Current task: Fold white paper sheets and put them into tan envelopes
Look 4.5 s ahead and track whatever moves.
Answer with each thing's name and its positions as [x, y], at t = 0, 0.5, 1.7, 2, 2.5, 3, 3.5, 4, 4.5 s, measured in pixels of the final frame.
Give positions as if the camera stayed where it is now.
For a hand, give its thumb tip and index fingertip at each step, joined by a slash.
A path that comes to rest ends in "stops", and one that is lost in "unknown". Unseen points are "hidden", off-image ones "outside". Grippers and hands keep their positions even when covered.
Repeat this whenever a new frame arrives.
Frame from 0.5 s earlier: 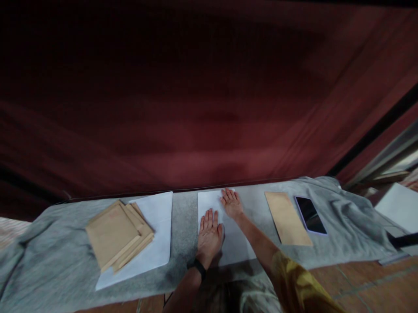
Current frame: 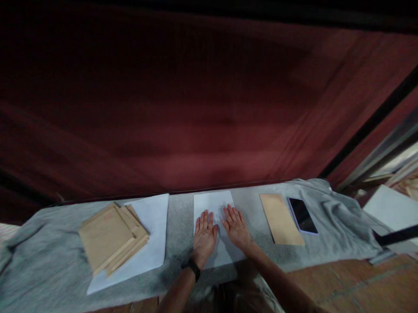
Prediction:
white paper sheet: [216, 226] [216, 226] [216, 226] [218, 226] [221, 247] [222, 237] [220, 227] stops
left hand: [213, 228]/[212, 215] [215, 207]/[213, 198] [200, 267]/[213, 249] [194, 269]/[208, 252] [195, 287]/[203, 266] [196, 258]/[202, 249] [199, 242]/[195, 228] [200, 243]/[194, 228] [219, 239]/[218, 225]
right hand: [225, 221]/[224, 209] [224, 230]/[223, 217] [239, 256]/[236, 240] [243, 261]/[239, 243] [249, 272]/[239, 254] [248, 252]/[241, 245] [244, 236]/[243, 236] [243, 236]/[244, 236] [244, 237]/[245, 228]

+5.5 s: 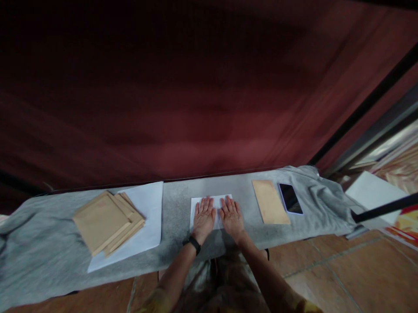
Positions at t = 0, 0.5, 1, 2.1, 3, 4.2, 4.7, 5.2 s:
left hand: [212, 212]/[212, 200] [204, 211]/[203, 200] [209, 211]/[204, 201] [205, 228]/[202, 214] [205, 228]/[202, 215] [205, 214]/[200, 203] [199, 213]/[197, 205] [203, 212]/[202, 208]
right hand: [221, 211]/[222, 200] [211, 208]/[212, 198] [229, 208]/[231, 197] [209, 213]/[210, 202] [232, 216]/[234, 204] [228, 220]/[228, 207] [217, 227]/[216, 214] [217, 229]/[216, 213]

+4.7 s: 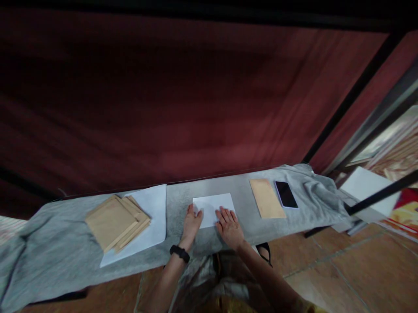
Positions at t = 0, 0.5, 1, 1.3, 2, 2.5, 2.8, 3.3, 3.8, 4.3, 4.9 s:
white paper sheet: [214, 210] [215, 208] [224, 203] [219, 215] stops
left hand: [201, 211]/[198, 204] [204, 208]/[203, 206] [213, 215]/[204, 207] [204, 217]/[191, 202] [200, 217]/[205, 206] [224, 218]/[222, 207] [219, 215]/[218, 206] [218, 216]/[216, 203] [221, 218]/[222, 205] [222, 218]/[221, 206] [211, 213]/[207, 203]
right hand: [217, 224]/[217, 212] [218, 225]/[216, 210] [233, 207]/[227, 205] [240, 216]/[241, 210] [224, 216]/[223, 206] [227, 217]/[223, 206] [220, 212]/[218, 203] [225, 210]/[226, 200] stops

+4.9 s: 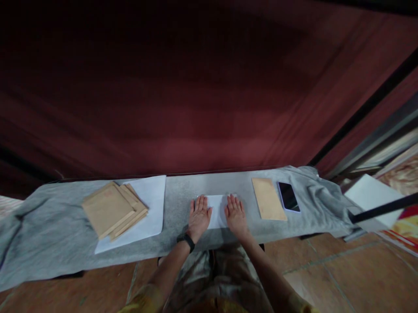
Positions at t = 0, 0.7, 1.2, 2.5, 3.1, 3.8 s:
left hand: [210, 209]/[206, 199] [207, 211]/[202, 200] [217, 226]/[215, 212] [211, 213]/[206, 201] stops
right hand: [227, 208]/[228, 199] [232, 208]/[235, 198] [221, 230]/[221, 217] [232, 225]/[231, 214] [222, 205]/[224, 196] [231, 219]/[231, 207]

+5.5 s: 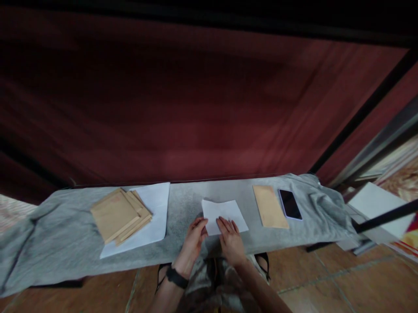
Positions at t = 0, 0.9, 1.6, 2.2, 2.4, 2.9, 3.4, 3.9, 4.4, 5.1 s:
left hand: [206, 219]/[207, 219] [204, 218]/[196, 206] [221, 228]/[222, 216] [221, 228]/[222, 217] [220, 228]/[222, 216] [223, 218]/[224, 207] [225, 241]/[228, 227] [226, 254]/[228, 237] [225, 254]/[229, 238] [220, 245]/[220, 228]
right hand: [221, 233]/[216, 219] [243, 223]/[244, 217] [236, 227]/[235, 218] [224, 215]/[223, 206] [226, 230]/[223, 218] [229, 242]/[224, 229] [235, 234]/[230, 223] [234, 232]/[230, 220] [228, 226]/[228, 217] [236, 219]/[238, 206]

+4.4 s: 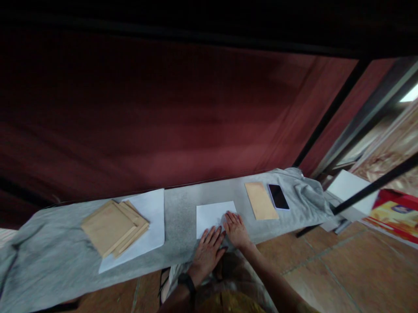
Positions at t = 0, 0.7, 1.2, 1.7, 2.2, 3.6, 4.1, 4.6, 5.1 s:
white paper sheet: [216, 218] [216, 219] [218, 220] [217, 220] [217, 220] [219, 220] [216, 215] [211, 206] [216, 219]
left hand: [224, 251]/[226, 235] [218, 243]/[217, 227] [221, 227]/[220, 214] [218, 220]/[215, 209] [225, 243]/[225, 229] [213, 236]/[206, 222] [224, 237]/[217, 218] [203, 217]/[204, 216] [200, 227]/[195, 219]
right hand: [225, 225]/[224, 216] [231, 217]/[232, 205] [232, 232]/[230, 218] [232, 234]/[232, 219] [218, 218]/[215, 210] [238, 219]/[237, 220] [236, 217]/[235, 218] [233, 212]/[237, 202] [236, 218]/[236, 209]

